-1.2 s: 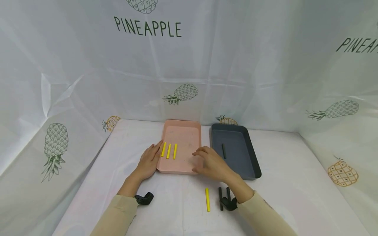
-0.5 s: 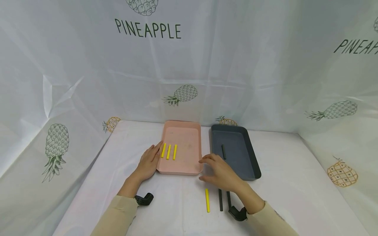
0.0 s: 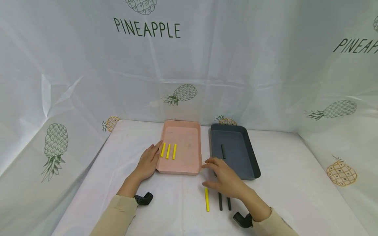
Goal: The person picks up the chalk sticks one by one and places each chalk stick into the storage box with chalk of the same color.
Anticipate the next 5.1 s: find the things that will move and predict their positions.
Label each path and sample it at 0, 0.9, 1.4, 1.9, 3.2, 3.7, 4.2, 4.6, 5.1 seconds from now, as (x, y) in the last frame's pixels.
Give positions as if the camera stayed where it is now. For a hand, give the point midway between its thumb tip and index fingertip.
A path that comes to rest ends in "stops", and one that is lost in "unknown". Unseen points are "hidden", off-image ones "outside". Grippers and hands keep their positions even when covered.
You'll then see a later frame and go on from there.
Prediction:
yellow chalk stick: (207, 200) (207, 200) (207, 200) (207, 199) (206, 194) (206, 191) (204, 186) (201, 182) (196, 174)
right hand: (204, 178) (207, 192) (207, 198) (207, 203) (207, 198) (206, 193) (204, 189) (201, 184) (197, 177)

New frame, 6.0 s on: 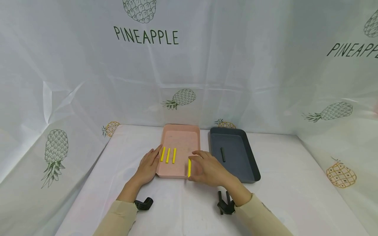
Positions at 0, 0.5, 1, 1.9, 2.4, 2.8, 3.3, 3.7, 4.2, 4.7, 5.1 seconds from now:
yellow chalk stick: (190, 168) (187, 163) (186, 159) (182, 157) stops
right hand: (189, 170) (187, 164) (185, 161) (182, 159) stops

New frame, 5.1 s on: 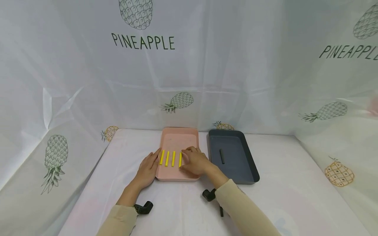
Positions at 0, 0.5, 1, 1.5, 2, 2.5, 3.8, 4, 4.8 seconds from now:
right hand: (181, 161) (182, 162) (185, 163) (188, 165) (191, 167) (197, 168) (210, 168) (212, 168) (220, 164)

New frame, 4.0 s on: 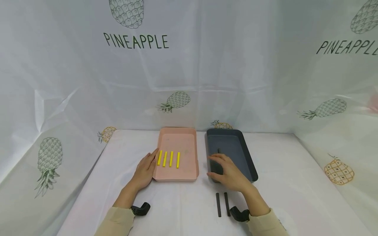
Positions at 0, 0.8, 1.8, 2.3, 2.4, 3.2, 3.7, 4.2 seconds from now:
right hand: (209, 168) (217, 164) (232, 156) (237, 155) (238, 154) (248, 153) (250, 155) (250, 158)

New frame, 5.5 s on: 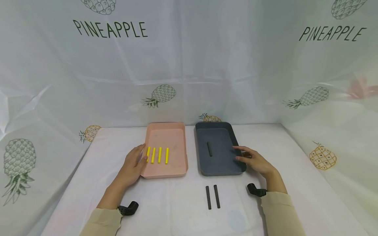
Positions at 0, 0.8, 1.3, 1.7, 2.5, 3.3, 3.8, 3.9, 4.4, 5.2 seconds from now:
left hand: (145, 152) (156, 157) (169, 163) (177, 168) (195, 184) (209, 198) stops

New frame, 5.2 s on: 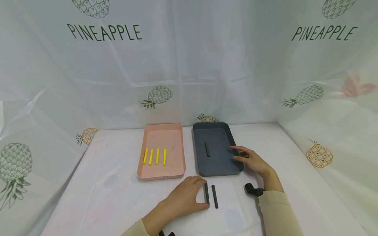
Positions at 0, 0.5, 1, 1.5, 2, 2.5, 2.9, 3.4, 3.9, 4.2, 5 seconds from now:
black chalk stick: (207, 193) (209, 192) (212, 188) (213, 181) (214, 170) (214, 164) (212, 160) (211, 154) (209, 151) stops
left hand: (208, 197) (211, 195) (213, 191) (216, 184) (216, 172) (216, 166) (215, 162) (214, 156) (212, 152) (212, 150) (214, 150)

